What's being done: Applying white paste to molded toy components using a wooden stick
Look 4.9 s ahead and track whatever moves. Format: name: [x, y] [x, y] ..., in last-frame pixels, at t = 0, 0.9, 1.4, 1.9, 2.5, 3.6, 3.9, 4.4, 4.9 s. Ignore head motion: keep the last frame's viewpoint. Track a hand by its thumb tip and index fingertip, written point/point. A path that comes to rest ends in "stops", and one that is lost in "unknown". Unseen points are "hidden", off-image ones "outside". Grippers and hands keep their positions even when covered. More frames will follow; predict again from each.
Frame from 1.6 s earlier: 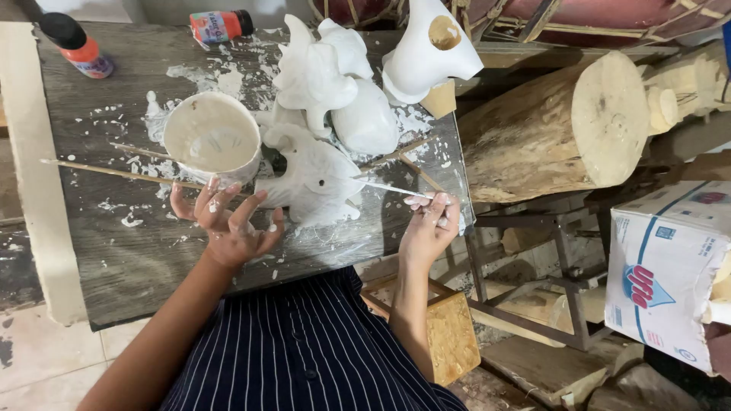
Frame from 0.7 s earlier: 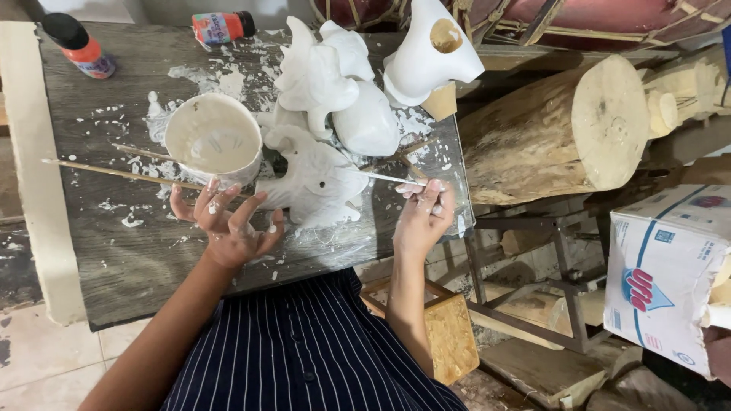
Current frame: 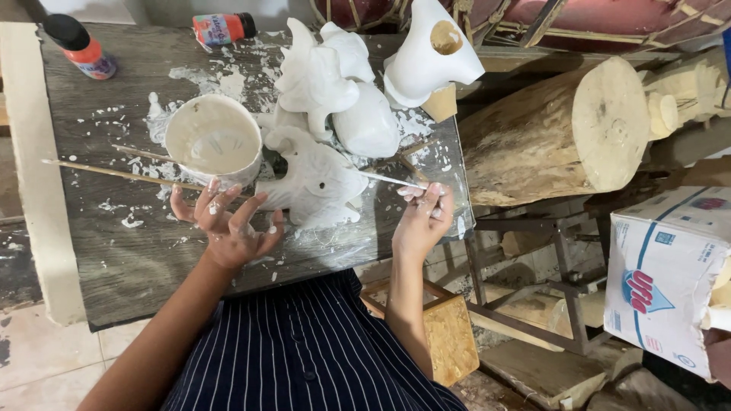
paste-coated wooden stick: [397, 182] [402, 185] [410, 195] [412, 199] [390, 201] [385, 203] [387, 203] [378, 199] [368, 147]
left hand: [284, 208]/[264, 196] [282, 210]/[265, 191] [283, 223]/[277, 195] [289, 225]/[290, 198] [287, 219]/[286, 196] [279, 211]/[263, 199] [276, 212]/[261, 203] [263, 198]/[204, 200] [254, 177]/[161, 126]
right hand: [439, 188]/[427, 193] [452, 192]/[436, 195] [439, 197]/[429, 196] [442, 201]/[433, 197] [435, 197]/[422, 200] [429, 193]/[412, 192] [433, 191]/[417, 193] [428, 184]/[410, 189] [442, 152]/[422, 151]

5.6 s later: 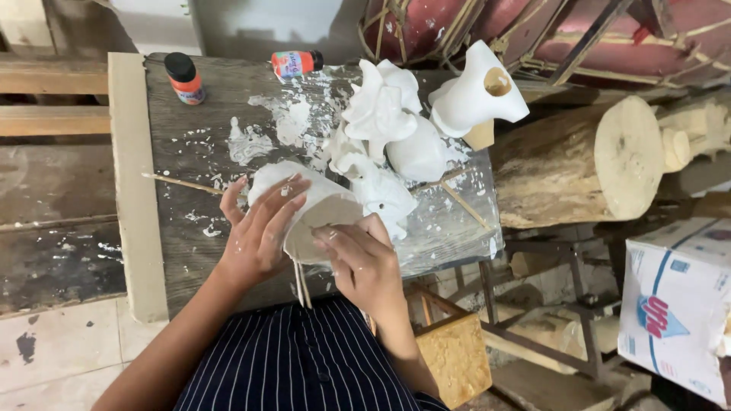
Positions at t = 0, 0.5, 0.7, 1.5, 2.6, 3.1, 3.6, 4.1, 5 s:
paste-coated wooden stick: [323, 234] [330, 232] [375, 224] [435, 202] [447, 192] [435, 194] [437, 187] [430, 189] [430, 178]
white paste cup: [304, 211] [307, 218] [309, 208] [299, 170] stops
left hand: [304, 222]/[305, 197] [308, 242]/[296, 203] [323, 232]/[289, 173] [326, 204]/[264, 148] [353, 234]/[294, 224] [373, 234]/[350, 228] [376, 231]/[356, 220] [376, 234]/[358, 215] [363, 229]/[355, 214]
right hand: [331, 241]/[312, 235] [345, 250]/[332, 243] [436, 248]/[417, 244] [469, 207]/[454, 208] [481, 183]/[461, 189] [488, 181]/[466, 192] [486, 180]/[465, 190] [481, 178]/[461, 190] [476, 173]/[457, 182]

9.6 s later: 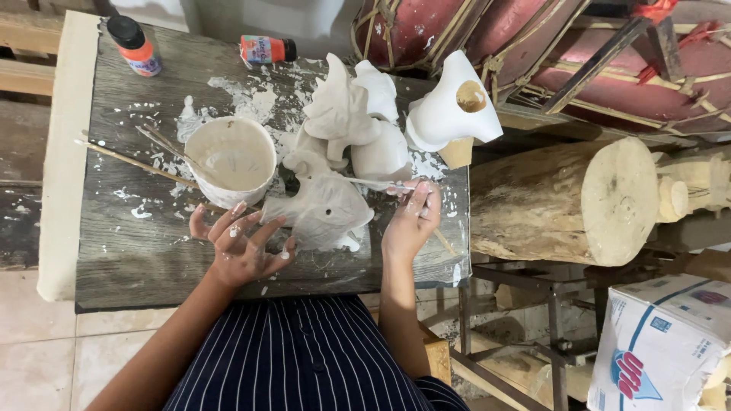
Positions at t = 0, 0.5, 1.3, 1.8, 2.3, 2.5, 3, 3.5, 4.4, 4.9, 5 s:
paste-coated wooden stick: [377, 184] [373, 184] [377, 183] [379, 183] [383, 182] [382, 186] [379, 191] [383, 198] [386, 197] [387, 205] [387, 204]
right hand: [428, 186]/[408, 191] [430, 186]/[410, 190] [432, 184]/[408, 191] [433, 183]/[410, 190] [438, 184]/[414, 191] [435, 183]/[410, 190] [438, 189]/[413, 196] [441, 194]/[416, 202] [444, 194]/[419, 201] stops

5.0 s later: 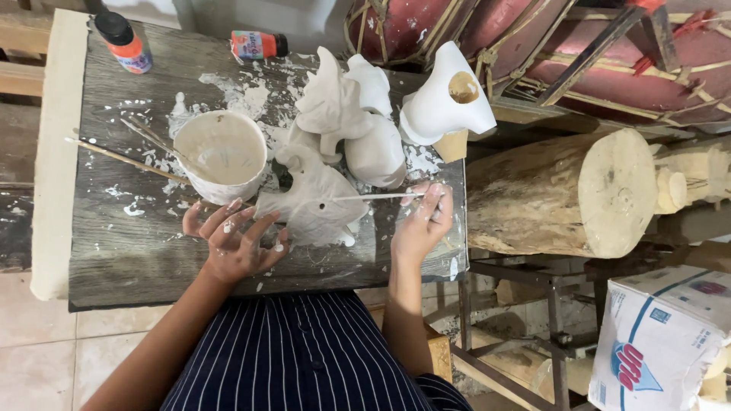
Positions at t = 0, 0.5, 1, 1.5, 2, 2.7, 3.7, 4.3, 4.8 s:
paste-coated wooden stick: [379, 196] [383, 190] [381, 187] [377, 184] [369, 198] [374, 202] [395, 204] [394, 204] [384, 193]
right hand: [442, 187]/[415, 197] [441, 187]/[416, 193] [437, 184]/[410, 192] [429, 181]/[403, 190] [430, 186]/[404, 193] [437, 196]/[411, 205] [459, 201]/[436, 206] [457, 196]/[434, 205] [451, 178]/[425, 191]

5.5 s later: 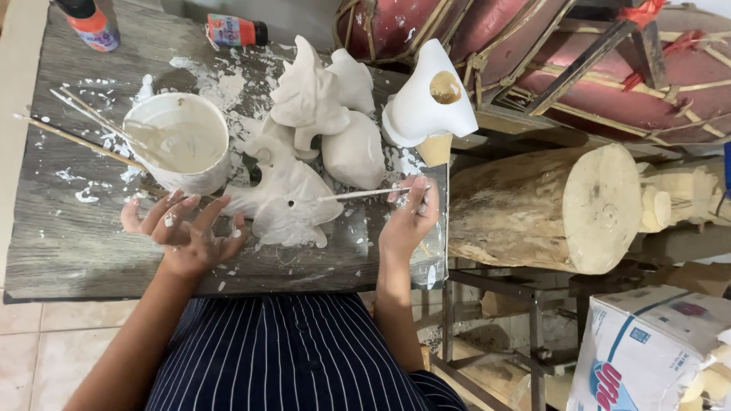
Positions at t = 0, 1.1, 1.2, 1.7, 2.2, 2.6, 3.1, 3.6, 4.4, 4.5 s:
paste-coated wooden stick: [364, 193] [359, 188] [360, 179] [352, 190] [356, 198] [320, 161] [180, 113] stops
left hand: [236, 215]/[210, 207] [233, 214]/[220, 198] [234, 214]/[221, 201] [234, 235]/[223, 203] [212, 241]/[200, 214] [178, 242]/[178, 223] [157, 261]/[155, 210] [168, 254]/[186, 206] [154, 236]/[180, 189] [152, 239]/[182, 194]
right hand: [425, 182]/[402, 190] [419, 173]/[397, 183] [417, 172]/[395, 180] [413, 176]/[384, 188] [387, 193]/[360, 200] [373, 179]/[345, 173] [357, 194]/[335, 170] [331, 237]/[332, 210] [328, 245]/[329, 211] [328, 247]/[329, 211]

